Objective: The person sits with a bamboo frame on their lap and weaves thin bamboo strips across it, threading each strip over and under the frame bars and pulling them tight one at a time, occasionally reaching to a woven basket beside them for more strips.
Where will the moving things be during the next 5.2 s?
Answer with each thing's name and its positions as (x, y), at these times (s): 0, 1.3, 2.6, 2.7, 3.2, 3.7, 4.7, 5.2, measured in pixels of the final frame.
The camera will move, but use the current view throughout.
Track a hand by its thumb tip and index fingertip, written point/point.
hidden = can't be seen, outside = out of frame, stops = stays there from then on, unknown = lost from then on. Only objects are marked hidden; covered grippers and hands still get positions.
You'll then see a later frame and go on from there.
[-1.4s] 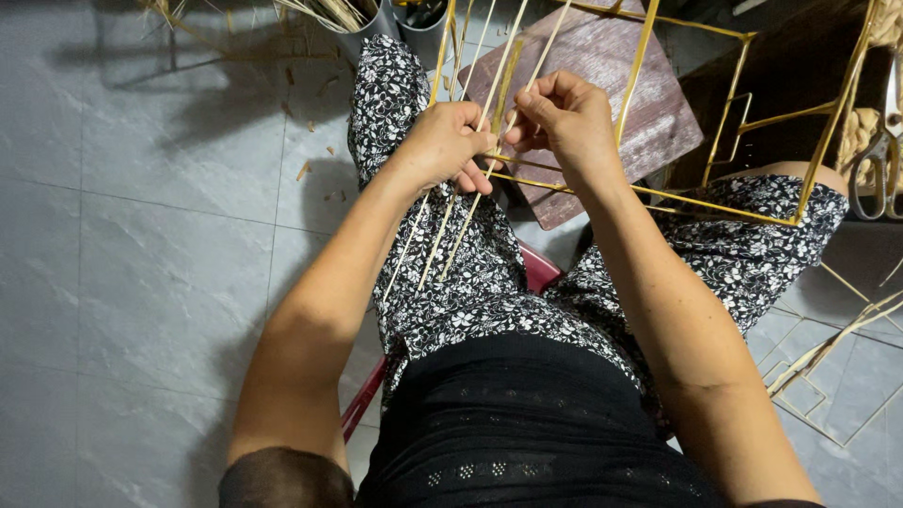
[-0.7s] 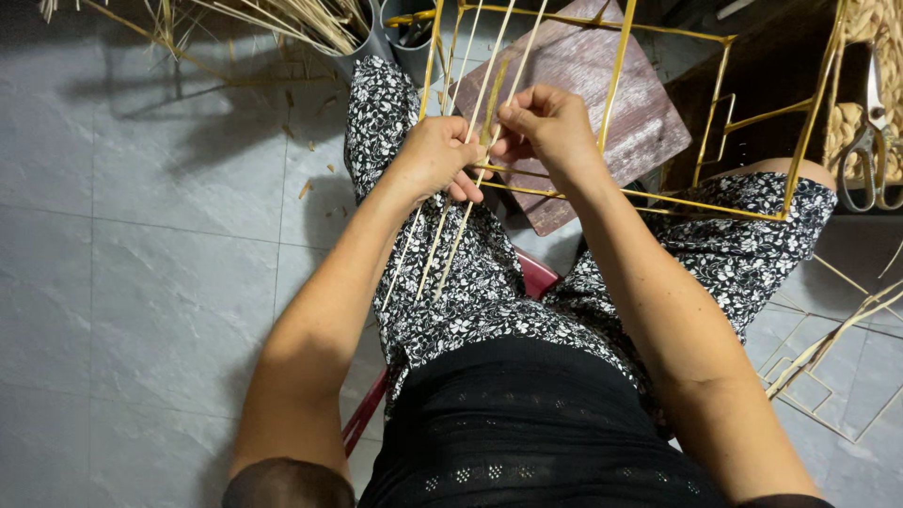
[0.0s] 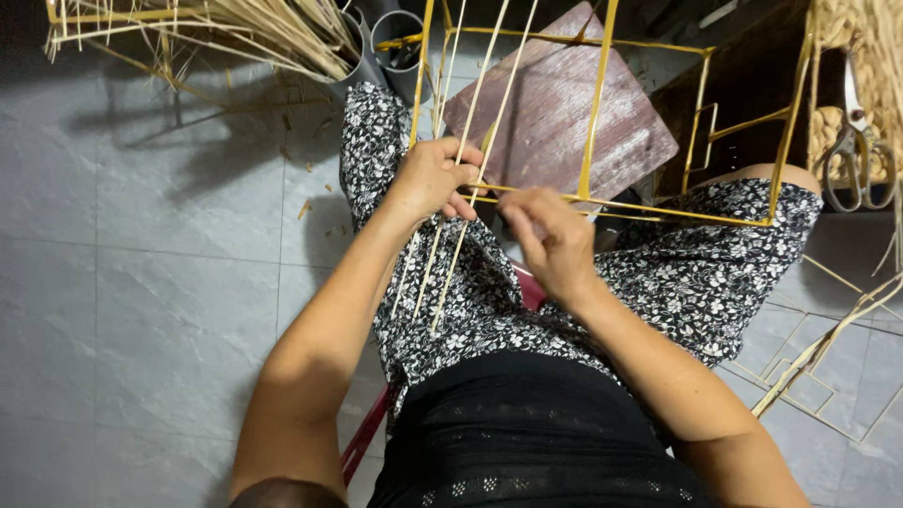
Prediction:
yellow rectangular frame: (601, 82) (599, 77) (596, 78) (596, 81) (591, 133) (593, 111) (584, 154) (583, 155)
thin pale bamboo strip: (488, 155) (474, 150) (481, 145) (480, 148) (479, 181) (478, 170) (470, 194) (469, 196)
thin pale bamboo strip: (461, 148) (463, 143) (469, 142) (467, 149) (464, 170) (466, 155) (449, 186) (447, 188)
short yellow-green binding strip: (487, 141) (488, 201) (504, 183) (504, 153) (501, 176) (499, 198) (502, 164) (501, 163)
left hand: (473, 170)/(478, 164) (470, 187)/(478, 180) (483, 183)/(483, 180) (486, 177)/(483, 181) (491, 178)/(477, 196) (466, 163)/(471, 154) (494, 181)/(490, 190) (494, 180)/(490, 186)
right hand: (510, 206)/(507, 197) (499, 213)/(501, 233) (516, 187)/(496, 196) (527, 187)/(498, 193) (498, 191)/(490, 167) (512, 204)/(501, 221) (518, 357)/(514, 345) (519, 352)/(524, 337)

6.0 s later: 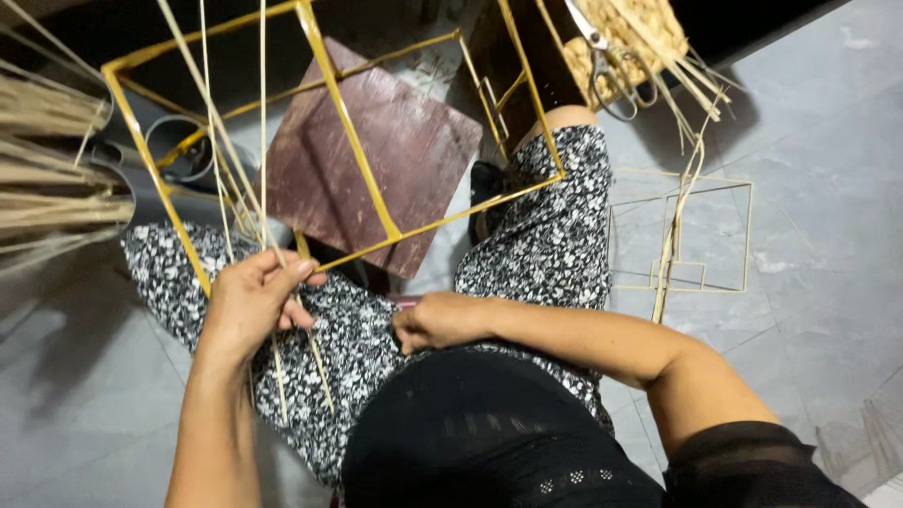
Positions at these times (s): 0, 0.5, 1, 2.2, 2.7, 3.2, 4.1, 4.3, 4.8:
yellow rectangular frame: (346, 120) (352, 108) (354, 98) (356, 112) (350, 119) (351, 136) (361, 155) (357, 142) (355, 133)
thin pale bamboo strip: (264, 198) (271, 156) (274, 132) (272, 182) (283, 219) (288, 236) (294, 249) (292, 243) (290, 231)
thin pale bamboo strip: (247, 190) (242, 152) (244, 132) (260, 159) (265, 218) (263, 237) (267, 237) (265, 230) (268, 230)
thin pale bamboo strip: hidden hidden hidden outside (472, 39) (319, 194) (316, 244) (320, 242) (320, 226)
short yellow-green binding strip: (302, 246) (308, 235) (310, 225) (312, 232) (308, 230) (305, 231) (307, 232) (308, 233) hidden
left hand: (304, 263)/(312, 268) (309, 253)/(317, 256) (311, 243)/(320, 249) (312, 248)/(319, 255) (312, 249)/(315, 251) (308, 250)/(311, 250) (311, 251)/(312, 251) (310, 252)/(305, 245) (310, 248)/(323, 241)
right hand: (402, 349)/(408, 338) outside/(599, 2) outside outside outside/(508, 7) (315, 167)/(316, 160) (309, 229)/(312, 227) (339, 230)/(334, 221) (335, 262)/(312, 226)

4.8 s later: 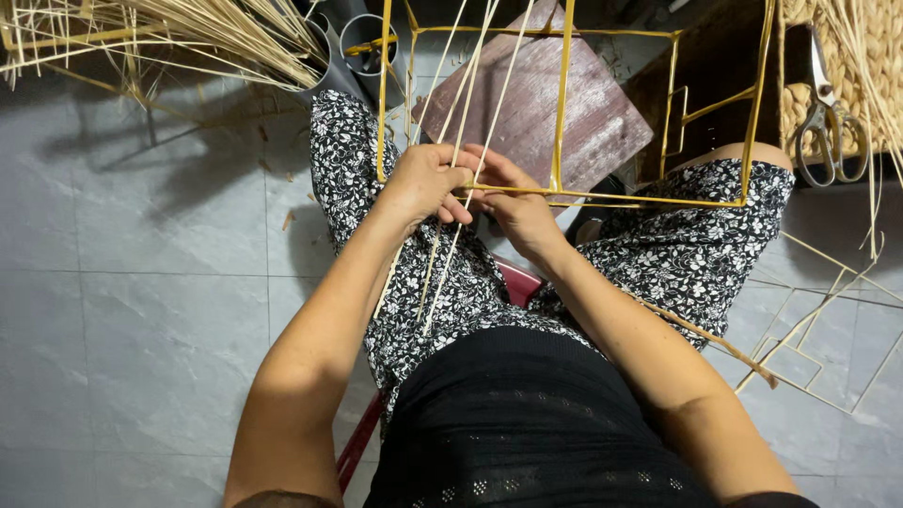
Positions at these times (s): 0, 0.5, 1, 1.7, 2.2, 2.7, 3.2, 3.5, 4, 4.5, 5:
yellow rectangular frame: (563, 82) (565, 83) (563, 99) (554, 123) (544, 108) (549, 95) (550, 97) (551, 94) (551, 105) (554, 108) (557, 78)
thin pale bamboo strip: (457, 148) (461, 152) (454, 151) (447, 152) (437, 146) (444, 138) (443, 139) (441, 137) (437, 147) (447, 156) (459, 133)
thin pale bamboo strip: (484, 155) (478, 158) (472, 168) (462, 177) (449, 155) (450, 151) (453, 145) (453, 144) (454, 153) (463, 167) (471, 138)
long tan fiber strip: (698, 332) (698, 332) (698, 332) (756, 332) outside outside (857, 361) (814, 312) (791, 312) (753, 332) (745, 346)
left hand: (468, 171)/(478, 170) (476, 171)/(475, 177) (470, 199)/(476, 182) (468, 194)/(468, 190) (459, 197)/(459, 194) (462, 197)/(460, 196) (463, 197)/(462, 193) (463, 196)/(461, 192) (464, 195)/(463, 193) (465, 194)/(467, 186) (468, 188)/(469, 184)
right hand: (481, 193)/(475, 152) (494, 198)/(488, 211) (485, 200)/(473, 213) (656, 302)/(656, 292) outside outside unknown

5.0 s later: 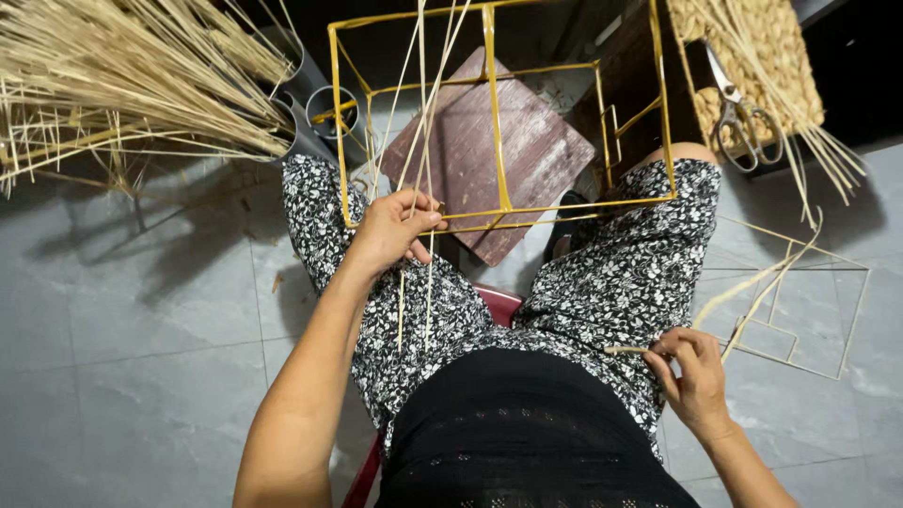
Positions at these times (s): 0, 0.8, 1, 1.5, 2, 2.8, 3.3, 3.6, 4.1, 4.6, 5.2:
thin pale bamboo strip: (419, 169) (416, 184) (414, 185) (416, 184) (417, 185) (421, 181) (422, 184) (423, 183) (422, 184) (414, 177) (397, 144)
thin pale bamboo strip: (404, 169) (399, 180) (397, 181) (400, 180) (400, 180) (396, 180) (396, 183) (391, 183) (392, 183) (394, 178) (403, 138)
thin pale bamboo strip: (430, 172) (432, 185) (431, 186) (431, 187) (432, 186) (436, 180) (436, 183) (436, 182) (430, 184) (435, 178) (431, 153)
long tan fiber strip: (701, 313) (577, 235) (569, 231) (559, 222) (556, 217) (579, 202) (486, 106) (474, 116) (452, 230) (528, 180) (485, 88)
left hand: (435, 215)/(436, 212) (432, 219)/(439, 210) (423, 219)/(437, 208) (435, 211)/(438, 209) (435, 210)/(435, 212) (439, 206)/(439, 212) (445, 202)/(443, 214) (444, 202)/(443, 216) (434, 194)/(440, 209) (435, 203)/(439, 193) (443, 201)/(447, 212)
right hand: (650, 351)/(661, 346) (485, 211)/(496, 203) (479, 211)/(489, 204) (471, 223)/(469, 203) (441, 202)/(454, 195) (444, 175)/(443, 166) (464, 242)/(458, 200) (451, 222)/(441, 201) (457, 224)/(455, 240) (482, 145)/(461, 151) (652, 66)/(635, 67)

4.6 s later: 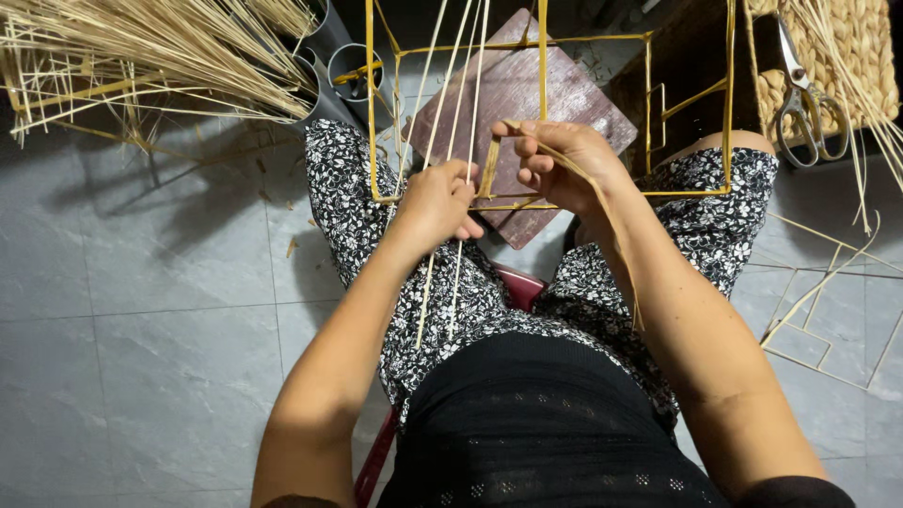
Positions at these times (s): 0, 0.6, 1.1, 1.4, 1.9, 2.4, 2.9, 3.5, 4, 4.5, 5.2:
yellow rectangular frame: (543, 85) (540, 80) (544, 71) (546, 69) (545, 71) (549, 74) (547, 76) (553, 70) stops
thin pale bamboo strip: (449, 155) (432, 118) (460, 81) (461, 84) (460, 81) (460, 89) (458, 96) (467, 86) (470, 73) stops
thin pale bamboo strip: (427, 155) (439, 112) (449, 77) (450, 70) (449, 76) (448, 85) (446, 92) (456, 82) (457, 68) stops
thin pale bamboo strip: (471, 158) (468, 130) (475, 88) (478, 82) (474, 86) (479, 96) (477, 102) (483, 93) (482, 78) stops
long tan fiber strip: (578, 169) (525, 67) (541, 33) (542, 32) (542, 33) (543, 38) (541, 41) (549, 32) stops
left hand: (470, 186)/(474, 174) (478, 182)/(479, 194) (485, 175)/(484, 189) (488, 172)/(487, 187) (485, 175)/(484, 189) (485, 178)/(487, 190) (484, 178)/(486, 190) (492, 174)/(492, 187) stops
right hand: (527, 126)/(502, 130) (728, 46)/(706, 45) (866, 51)/(873, 49) (870, 48)/(873, 52) outside outside outside (893, 9)/(897, 9) outside/(886, 0) outside outside

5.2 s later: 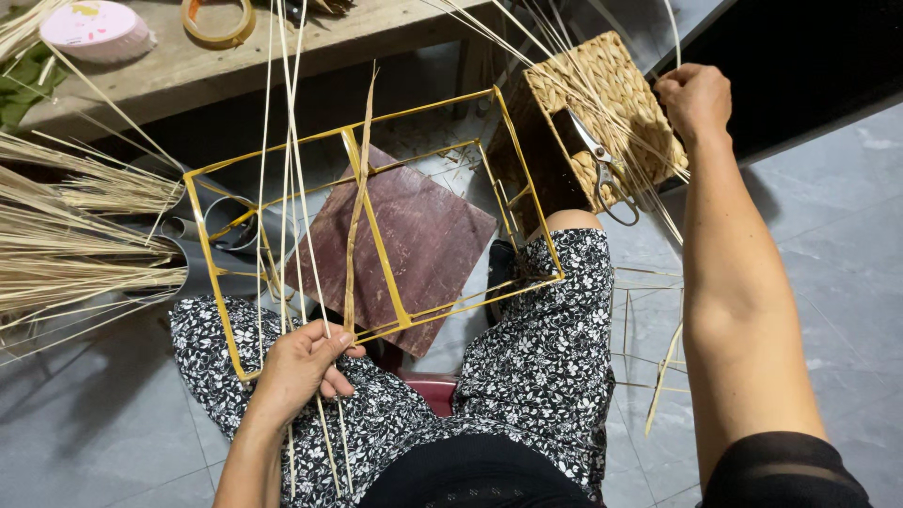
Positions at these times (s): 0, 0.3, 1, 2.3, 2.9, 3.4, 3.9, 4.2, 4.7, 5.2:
yellow rectangular frame: (375, 226) (374, 226) (374, 226) (353, 243) (358, 237) (363, 232) (366, 235) (366, 235) (374, 243) (375, 256)
thin pale bamboo strip: (298, 254) (297, 257) (297, 260) hidden hidden (284, 264) (287, 272) (287, 273) (298, 322) (297, 339)
thin pale bamboo strip: (282, 254) (282, 257) (281, 260) hidden hidden hidden (272, 271) (272, 272) (278, 313) (281, 332)
thin pale bamboo strip: (312, 254) (313, 257) (312, 260) (276, 282) (287, 254) (298, 260) (303, 274) (302, 275) (322, 318) (328, 331)
long tan fiber strip: (360, 195) (360, 195) (358, 196) (331, 198) (344, 202) (348, 203) (349, 208) (350, 207) (346, 244) (327, 270)
thin pale bamboo strip: (679, 68) (678, 73) (662, 66) (705, 372) (731, 337) stops
thin pale bamboo strip: hidden hidden hidden hidden hidden hidden (620, 173) (616, 179) (565, 212) (361, 307)
left hand: (344, 335)/(353, 340) (344, 336)/(352, 341) (344, 336)/(351, 340) (313, 350)/(321, 354) (326, 344)/(335, 347) (332, 343)/(339, 347) (336, 344)/(342, 350) (336, 343)/(342, 350) (340, 344)/(349, 348) (344, 343)/(345, 344)
right hand: (662, 80)/(662, 78) (663, 84)/(663, 84) (651, 67)/(649, 72) (687, 399)/(711, 385) (630, 169)/(634, 166) (613, 145)/(615, 150) (624, 151)/(624, 157) (630, 163)/(628, 164) (603, 180)/(602, 185) (368, 251)/(370, 249)

